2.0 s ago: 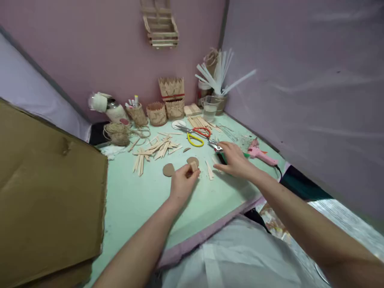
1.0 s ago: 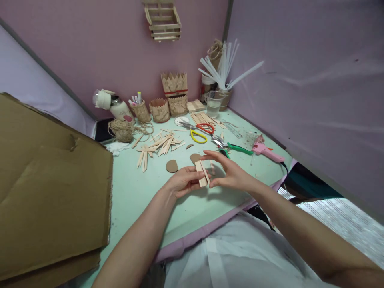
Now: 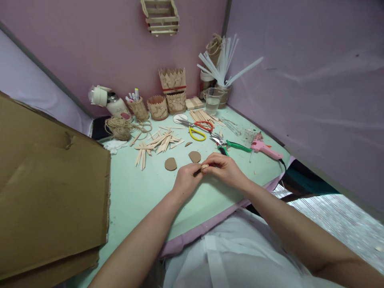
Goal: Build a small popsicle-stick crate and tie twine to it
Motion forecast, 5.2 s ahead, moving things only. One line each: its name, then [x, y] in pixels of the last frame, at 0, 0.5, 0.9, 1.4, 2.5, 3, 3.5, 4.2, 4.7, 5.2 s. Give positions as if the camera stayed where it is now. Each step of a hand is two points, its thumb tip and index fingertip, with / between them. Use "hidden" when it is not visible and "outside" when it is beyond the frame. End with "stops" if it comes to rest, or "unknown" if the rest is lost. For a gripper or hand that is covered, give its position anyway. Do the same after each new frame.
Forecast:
left hand: [206, 170]/[207, 174] [206, 170]/[206, 175] [205, 169]/[205, 170] [207, 171]/[205, 169] [205, 170]/[207, 172] [204, 171]/[204, 173] [206, 168]/[204, 167] [207, 172]/[206, 168] [203, 170]/[204, 174] [201, 172]/[207, 168]
right hand: [203, 168]/[201, 167] [203, 168]/[201, 168] [215, 169]/[211, 151] [209, 176]/[207, 146] [203, 168]/[202, 168] [218, 163]/[212, 148] [221, 165]/[210, 148] [204, 182]/[198, 151] [204, 168]/[203, 168] [203, 170]/[204, 169]

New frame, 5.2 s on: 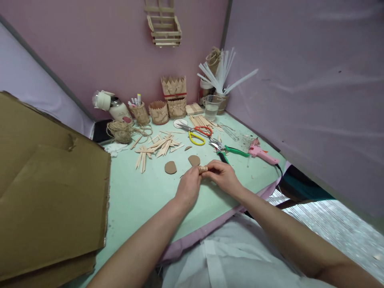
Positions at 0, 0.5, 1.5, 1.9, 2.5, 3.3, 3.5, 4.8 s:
bundle of cut popsicle sticks: [203, 170] [189, 162] [190, 164] [196, 146] [196, 149] stops
rounded cardboard piece: [170, 168] [170, 168] [170, 168] [170, 168] [170, 168] [170, 168] [170, 168] [180, 166]
left hand: [200, 175]/[206, 171] [192, 165]/[193, 165] [195, 164]/[195, 175] [178, 153]/[181, 159] [171, 148]/[174, 151] [169, 146]/[170, 147] [169, 152]/[169, 152] [180, 170]/[181, 161]
right hand: [202, 173]/[203, 173] [189, 162]/[188, 159] [193, 170]/[191, 170] [199, 147]/[199, 146] [199, 152]/[197, 150] [200, 153]/[198, 150] [200, 152]/[198, 148] [201, 151]/[201, 153]

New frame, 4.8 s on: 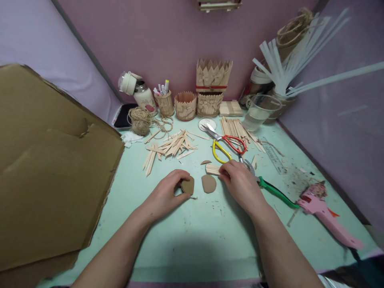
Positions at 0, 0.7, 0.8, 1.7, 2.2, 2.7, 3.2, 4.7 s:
left hand: [186, 193]/[191, 180] [191, 193]/[192, 176] [190, 192]/[191, 171] [195, 196]/[196, 178] [195, 197]/[195, 179] [196, 197]/[195, 179] [194, 197]/[196, 186] [196, 197]/[194, 186]
right hand: [222, 172]/[220, 175] [211, 178]/[210, 184] [210, 180]/[208, 185] [207, 185]/[204, 182] [207, 181]/[206, 178] [205, 184]/[202, 183] stops

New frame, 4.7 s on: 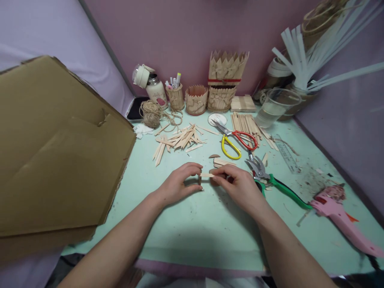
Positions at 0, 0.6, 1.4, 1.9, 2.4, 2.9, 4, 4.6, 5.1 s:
cut popsicle stick: [208, 175] [209, 174] [216, 176] [225, 195] stops
pink hot glue gun: [337, 215] [337, 215] [337, 215] [337, 215] [330, 208] [309, 214] [229, 201] stops
left hand: [203, 189]/[202, 178] [203, 188]/[201, 178] [201, 185]/[203, 171] [202, 182]/[202, 167] [202, 185]/[201, 166] [203, 187]/[203, 170] stops
right hand: [215, 176]/[211, 175] [215, 176]/[211, 177] [222, 182]/[219, 183] [284, 197]/[280, 187] [321, 208]/[331, 207] [302, 225]/[278, 210] [233, 206]/[224, 206] [234, 203]/[224, 199] [233, 204]/[223, 204]

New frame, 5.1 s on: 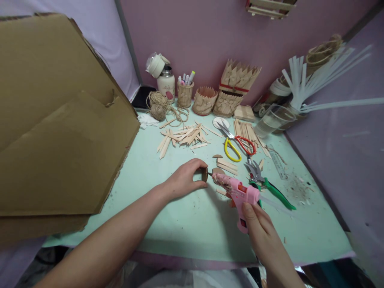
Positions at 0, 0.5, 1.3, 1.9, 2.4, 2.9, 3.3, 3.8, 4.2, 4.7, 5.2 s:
cut popsicle stick: [221, 192] [221, 192] [221, 192] [221, 192] [221, 192] [221, 192] [220, 191] [214, 172] [210, 172] stops
pink hot glue gun: [240, 195] [240, 195] [241, 195] [241, 194] [283, 202] [312, 210] [315, 216] stops
right hand: [242, 199]/[227, 200] [243, 198]/[229, 202] [244, 198]/[230, 204] [245, 198]/[232, 202] [283, 207]/[267, 204] [310, 206]/[314, 199] [227, 194]/[223, 192] [221, 177]/[214, 172] [218, 176]/[209, 173] stops

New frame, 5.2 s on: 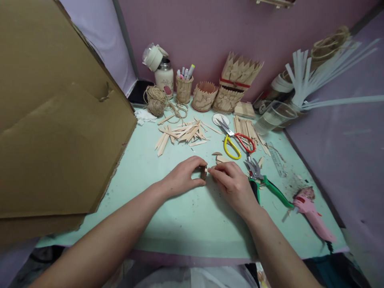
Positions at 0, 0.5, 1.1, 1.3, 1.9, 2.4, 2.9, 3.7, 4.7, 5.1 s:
cut popsicle stick: [208, 170] [209, 170] [211, 171] [211, 173] [219, 171] stops
rounded cardboard piece: [219, 174] [219, 174] [219, 174] [219, 174] [219, 174] [223, 173] [234, 177] [230, 179] [233, 178] [233, 178]
left hand: [205, 182]/[208, 168] [206, 181]/[209, 165] [202, 179]/[208, 175] [203, 182]/[208, 177] [203, 180]/[206, 176] [203, 180]/[207, 175] stops
right hand: [217, 174]/[206, 170] [217, 174]/[206, 170] [216, 174]/[209, 172] [217, 174]/[212, 171] [230, 178]/[230, 168] [218, 180]/[219, 168] [228, 184]/[228, 170] [225, 185]/[226, 173] [226, 185]/[224, 170] [225, 185]/[224, 169]

